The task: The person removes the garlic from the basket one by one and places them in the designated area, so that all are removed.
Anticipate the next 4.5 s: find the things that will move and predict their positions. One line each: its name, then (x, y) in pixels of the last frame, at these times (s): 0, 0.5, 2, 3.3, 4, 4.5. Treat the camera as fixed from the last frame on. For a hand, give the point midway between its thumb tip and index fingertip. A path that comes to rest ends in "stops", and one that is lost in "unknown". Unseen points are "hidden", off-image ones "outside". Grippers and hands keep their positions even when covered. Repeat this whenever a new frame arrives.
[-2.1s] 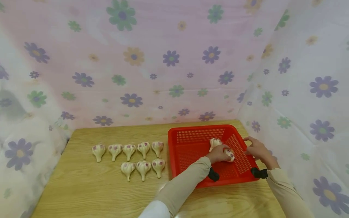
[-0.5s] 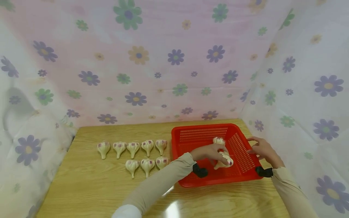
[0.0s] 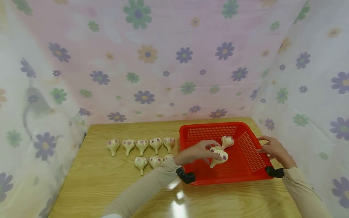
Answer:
white garlic bulb with purple marks: (219, 157) (208, 157) (145, 151) (125, 155) (126, 161) (126, 162)
left hand: (228, 154) (215, 155) (150, 146) (127, 150) (131, 155) (132, 156)

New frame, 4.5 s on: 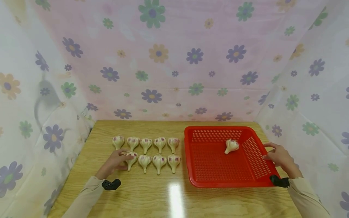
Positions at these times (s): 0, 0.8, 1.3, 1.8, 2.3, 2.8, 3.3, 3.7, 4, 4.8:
left hand: (136, 154) (135, 151) (139, 144) (152, 140) (174, 139) (196, 139) (206, 138) (211, 138) (214, 139) (229, 143)

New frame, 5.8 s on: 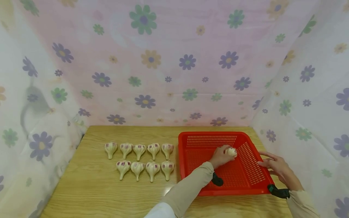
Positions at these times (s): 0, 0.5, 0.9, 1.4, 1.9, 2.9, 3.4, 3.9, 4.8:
white garlic bulb with purple marks: (231, 153) (242, 172) (240, 184) (237, 180) (220, 164) (191, 158) (182, 161) (173, 163) (153, 165)
left hand: (238, 153) (252, 171) (251, 183) (248, 178) (230, 160) (200, 153) (189, 154) (180, 156) (160, 157)

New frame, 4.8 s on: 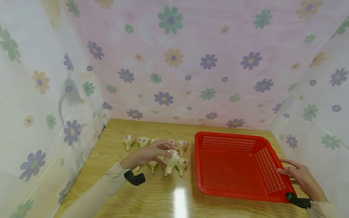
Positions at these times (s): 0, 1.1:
white garlic bulb with purple marks: (172, 159) (141, 153)
left hand: (177, 152) (147, 145)

